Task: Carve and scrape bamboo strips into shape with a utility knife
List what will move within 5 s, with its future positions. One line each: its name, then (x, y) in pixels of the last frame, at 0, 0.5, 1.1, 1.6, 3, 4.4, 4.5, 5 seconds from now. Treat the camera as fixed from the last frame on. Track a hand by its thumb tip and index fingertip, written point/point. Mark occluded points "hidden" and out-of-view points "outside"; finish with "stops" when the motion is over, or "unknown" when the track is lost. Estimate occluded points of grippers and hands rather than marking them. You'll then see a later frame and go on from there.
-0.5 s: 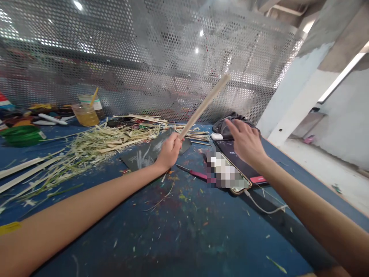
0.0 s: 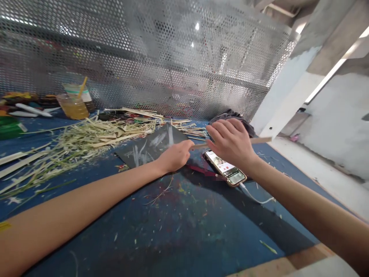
long pale bamboo strip: (229, 142) (235, 141) (216, 123) (207, 116) hidden (163, 211) stops
pink utility knife: (204, 172) (204, 172) (204, 172) (204, 172) (204, 172) (198, 172) (202, 167) (179, 260)
left hand: (187, 152)/(193, 150) (190, 146)/(196, 146) (185, 140)/(183, 137) (178, 134)/(174, 137) (174, 134)/(172, 143) (172, 137)/(176, 137) (175, 139)/(177, 139) (154, 210)/(156, 199)
right hand: (210, 138)/(208, 134) (207, 145)/(216, 144) (190, 136)/(191, 137) (180, 130)/(185, 132) unknown

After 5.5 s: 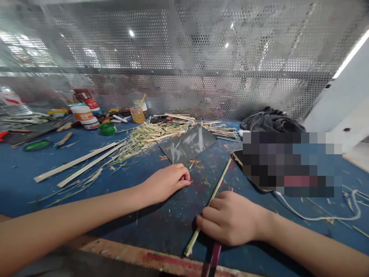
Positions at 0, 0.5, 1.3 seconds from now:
long pale bamboo strip: (210, 202) (230, 179) (270, 139)
pink utility knife: (217, 249) (247, 241) (269, 152)
left hand: (190, 183)/(188, 184) (168, 160)/(175, 154) (184, 188)/(187, 166)
right hand: (204, 228)/(207, 226) (237, 201)/(226, 192) (271, 145)/(267, 137)

